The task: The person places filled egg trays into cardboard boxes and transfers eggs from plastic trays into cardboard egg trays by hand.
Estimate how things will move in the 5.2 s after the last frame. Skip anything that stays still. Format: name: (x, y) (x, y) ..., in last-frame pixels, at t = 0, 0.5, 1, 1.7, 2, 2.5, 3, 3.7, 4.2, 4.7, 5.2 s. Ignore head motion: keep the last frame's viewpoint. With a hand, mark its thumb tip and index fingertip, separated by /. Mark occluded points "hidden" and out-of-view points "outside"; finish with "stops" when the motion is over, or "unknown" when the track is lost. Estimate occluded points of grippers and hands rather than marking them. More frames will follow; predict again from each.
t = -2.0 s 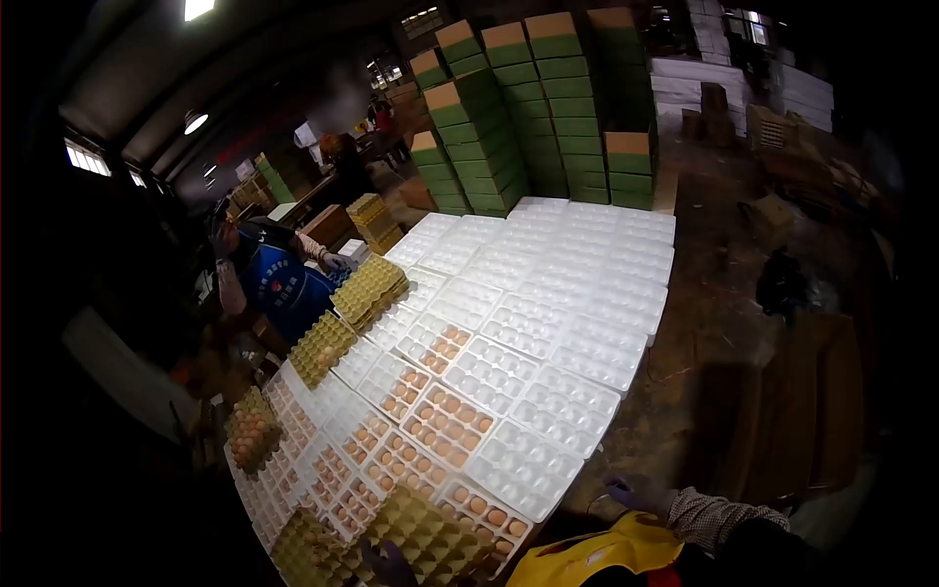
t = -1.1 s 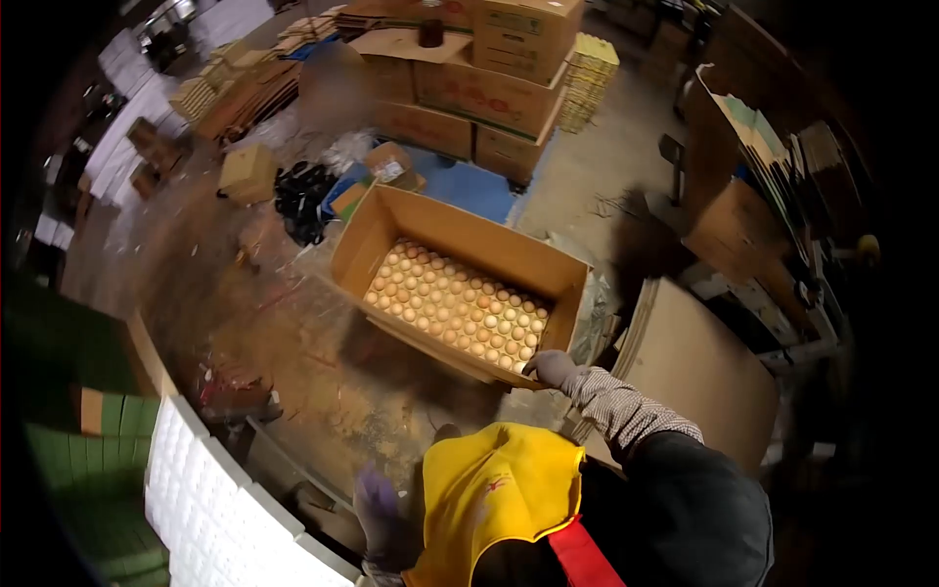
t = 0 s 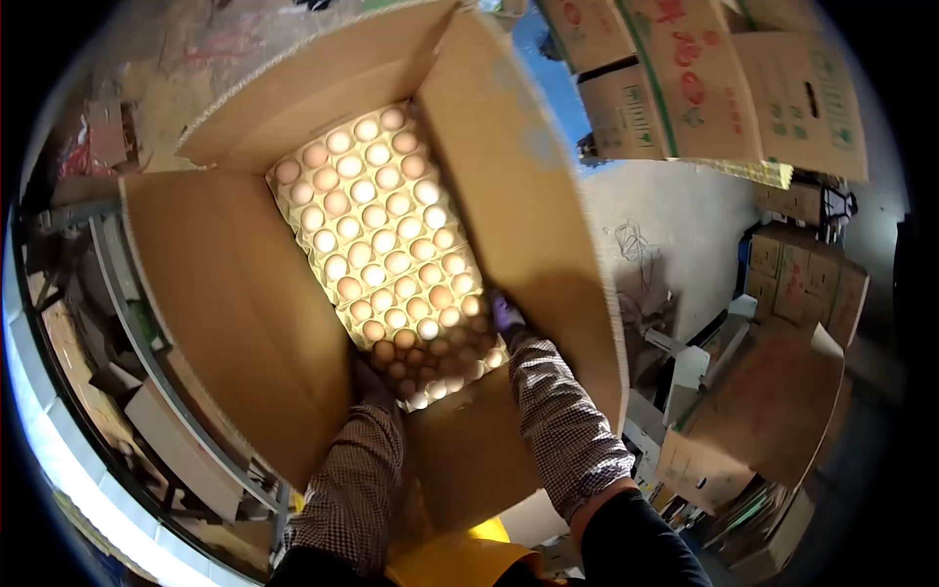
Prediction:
cardboard egg tray: (423, 335) (424, 336) (418, 342) (487, 517) outside hidden hidden hidden hidden hidden hidden
cardboard egg tray: hidden hidden hidden (493, 460) outside hidden hidden hidden hidden hidden hidden
left hand: (351, 348)/(377, 340) (352, 345)/(377, 333) (357, 356)/(376, 354) (380, 532)/(402, 510) outside/(292, 586) unknown
right hand: (487, 285)/(486, 296) (482, 272)/(475, 277) (484, 277)/(465, 282) (637, 426)/(577, 424) unknown

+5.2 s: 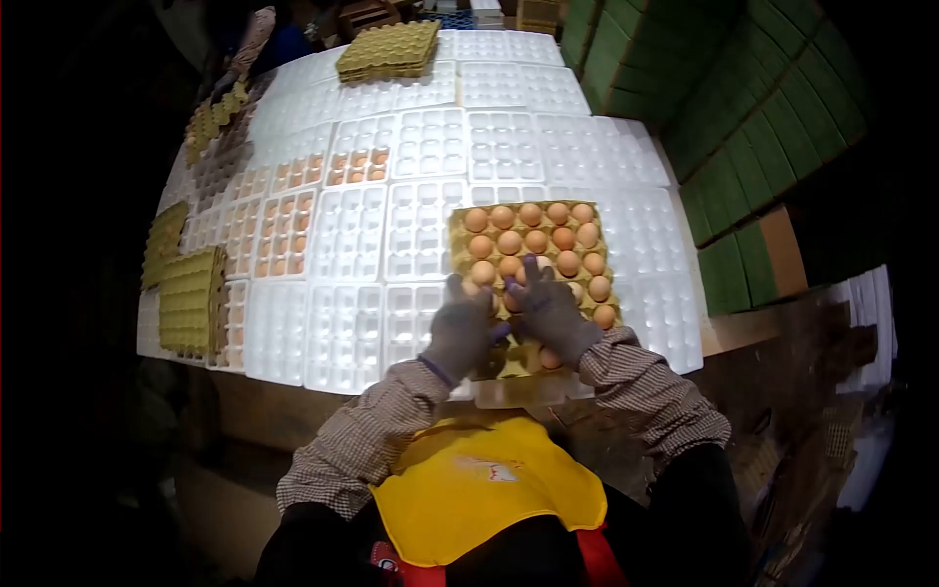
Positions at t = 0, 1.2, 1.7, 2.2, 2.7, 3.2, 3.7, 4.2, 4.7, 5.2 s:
handful of brown eggs: hidden hidden (470, 270) (416, 244) (473, 218) (266, 313) (249, 340) hidden hidden hidden
handful of brown eggs: hidden hidden (504, 265) (506, 232) (511, 208) (339, 340) (286, 348) hidden hidden hidden
handful of brown eggs: hidden hidden hidden hidden hidden hidden hidden hidden (543, 346) (547, 312)
handful of brown eggs: hidden hidden hidden hidden hidden hidden hidden hidden (575, 356) (566, 315)
left hand: (499, 322)/(486, 295) (242, 307)/(244, 298) (470, 291)/(468, 254) (398, 217)/(419, 218) (465, 221)/(467, 198) (266, 307)/(268, 307) (252, 337)/(250, 325) (259, 344)/(259, 338) (558, 373)/(560, 348) (559, 333)/(561, 313)
right hand: (517, 301)/(512, 283) (266, 325)/(258, 316) (508, 288)/(496, 266) (505, 254)/(502, 239) (507, 221)/(513, 205) (336, 321)/(335, 327) (288, 374)/(278, 361) (349, 364)/(343, 338) (577, 362)/(577, 339) (578, 329)/(574, 310)

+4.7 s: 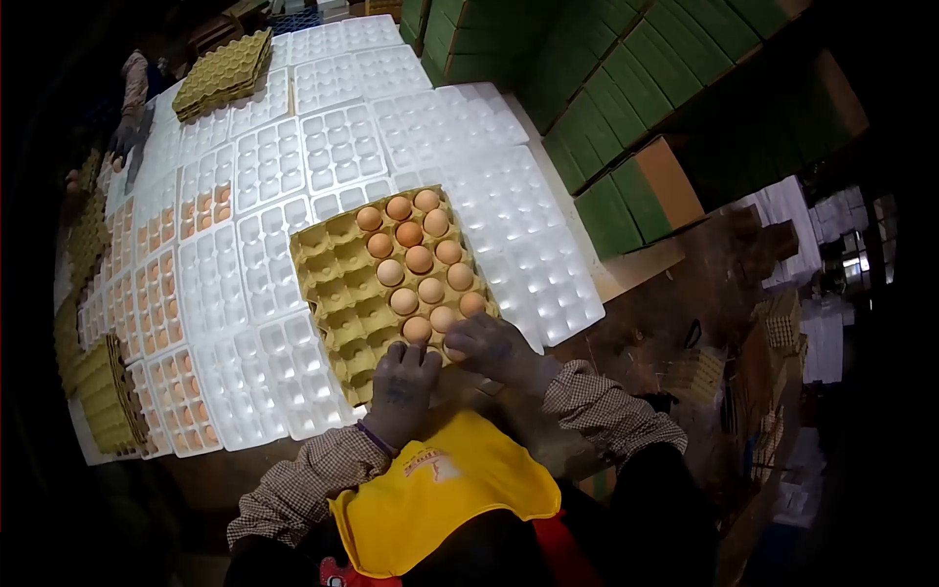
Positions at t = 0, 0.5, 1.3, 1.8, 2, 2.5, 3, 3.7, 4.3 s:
handful of brown eggs: (415, 352) (408, 318) (219, 349) (203, 368) (211, 371) stops
handful of brown eggs: (456, 349) (434, 311) (255, 344) (228, 359) (239, 361) stops
handful of brown eggs: hidden hidden (381, 244) (381, 244) (381, 244) (386, 267) (357, 221) (233, 416) (222, 413)
handful of brown eggs: hidden hidden (408, 233) (408, 233) (408, 233) (428, 240) (403, 209) (255, 402) (222, 406)
left hand: (438, 377)/(431, 352) (425, 338)/(421, 316) (224, 357)/(210, 352) (192, 373)/(194, 360) (201, 371)/(204, 360) (388, 270)/(377, 249) (353, 213)/(345, 191) (235, 418)/(223, 408) (224, 423)/(218, 411)
right hand: (455, 359)/(447, 337) (445, 326)/(435, 309) (240, 367)/(243, 340) (209, 382)/(201, 370) (220, 395)/(199, 373) (431, 249)/(430, 228) (412, 214)/(401, 194) (255, 424)/(252, 390) (230, 439)/(212, 419)

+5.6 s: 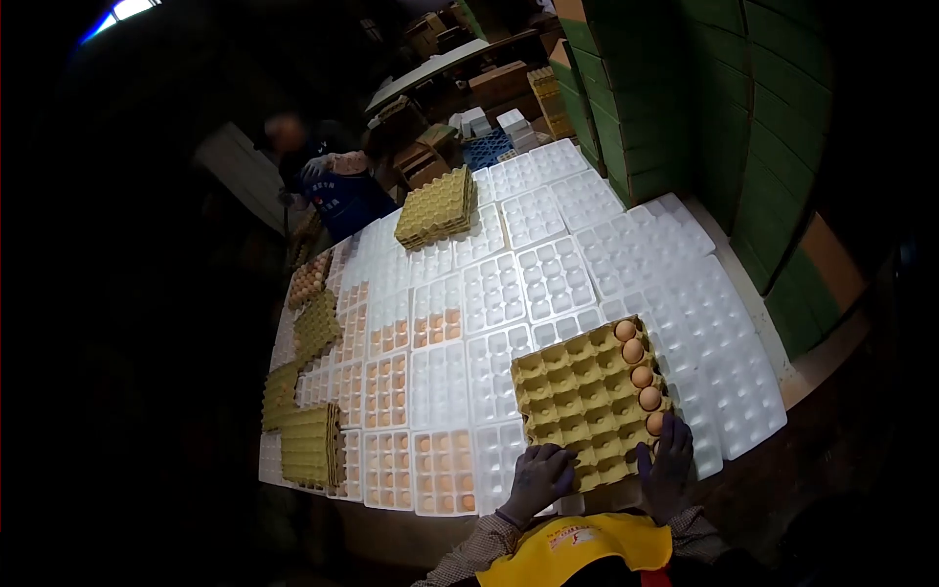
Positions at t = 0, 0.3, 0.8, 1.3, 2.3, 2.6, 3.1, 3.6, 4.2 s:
handful of brown eggs: (656, 423) (656, 423) (656, 423) (656, 423) (684, 462) (669, 464) (669, 463) (665, 471) (669, 423)
left hand: (570, 469)/(572, 454) (570, 465)/(570, 453) (569, 469)/(569, 456) (568, 469)/(569, 457) (569, 471)/(570, 456) (570, 473)/(570, 456) (570, 474)/(570, 456) (570, 478)/(571, 457) (647, 403)/(678, 395)
right hand: (642, 451)/(670, 415) (652, 454)/(673, 429) (655, 452)/(668, 430) (660, 452)/(674, 432) (684, 444)/(683, 431) (672, 444)/(667, 434) (677, 437)/(666, 433) (657, 458)/(660, 442) (663, 430)/(676, 419)

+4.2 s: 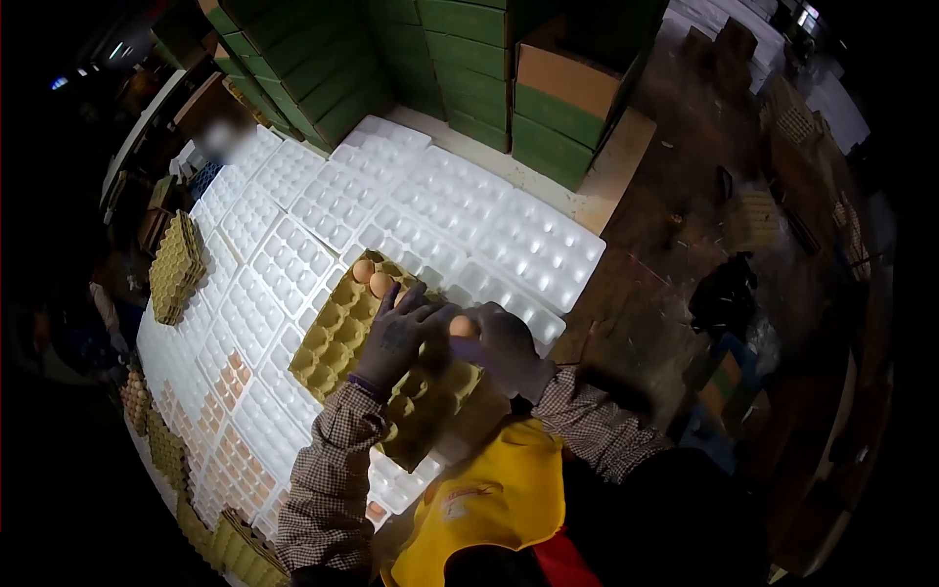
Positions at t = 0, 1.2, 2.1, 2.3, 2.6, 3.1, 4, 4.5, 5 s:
cardboard egg tray: (389, 357) (389, 357) (389, 357) (396, 362) (316, 391) (239, 567) (242, 557) stops
handful of brown eggs: (464, 327) (413, 351) (284, 427) stops
handful of brown eggs: (383, 285) (292, 317) (268, 439) (275, 442) stops
handful of brown eggs: hidden hidden hidden hidden hidden hidden (392, 445) (367, 428) (342, 411)
handful of brown eggs: hidden hidden hidden hidden hidden hidden (407, 421) (381, 399) (357, 387)
left hand: (422, 326)/(446, 299) (281, 317)/(279, 311) (254, 434)/(240, 426) (325, 459)/(308, 437) (326, 463)/(283, 455) (268, 581)/(260, 580) (401, 452)/(380, 435) (386, 436)/(367, 423) (368, 418)/(346, 408)
right hand: (458, 340)/(467, 320) (406, 366)/(406, 347) (224, 408)/(211, 397) (399, 302)/(415, 279) (361, 346)/(368, 321) (327, 412)/(319, 386) (416, 437)/(394, 430) (389, 419)/(375, 407) (370, 402)/(354, 385)

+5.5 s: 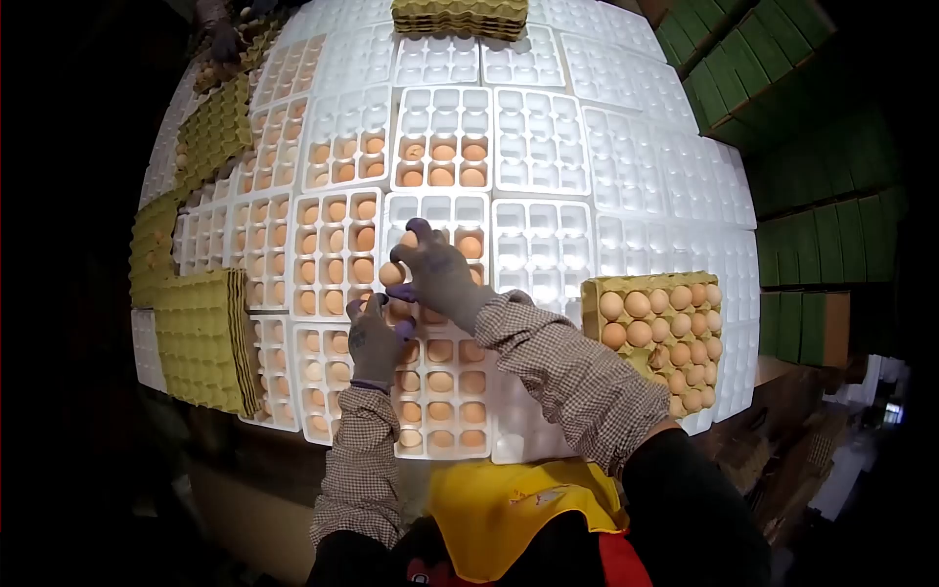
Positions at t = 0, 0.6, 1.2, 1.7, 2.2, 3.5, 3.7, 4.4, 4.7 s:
handful of brown eggs: (396, 310) (402, 207) hidden hidden hidden hidden hidden hidden hidden
handful of brown eggs: hidden hidden (626, 329) (622, 311) (652, 398) (522, 169) stops
handful of brown eggs: hidden hidden (640, 331) (623, 291) (678, 387) (566, 172) stops
left hand: (408, 320)/(382, 303) (409, 213)/(391, 191) (631, 360)/(639, 335) (618, 324)/(620, 294) (655, 422)/(658, 405) (597, 226)/(592, 206) (673, 410)/(685, 383) (669, 396)/(677, 374) (668, 355)/(655, 332)
right hand: (400, 283)/(400, 259) (444, 206)/(434, 180) (642, 358)/(648, 333) (620, 315)/(620, 287) (666, 417)/(675, 396) (710, 299)/(704, 282) (672, 403)/(674, 378) (682, 395)/(686, 386) (708, 394)/(711, 373)

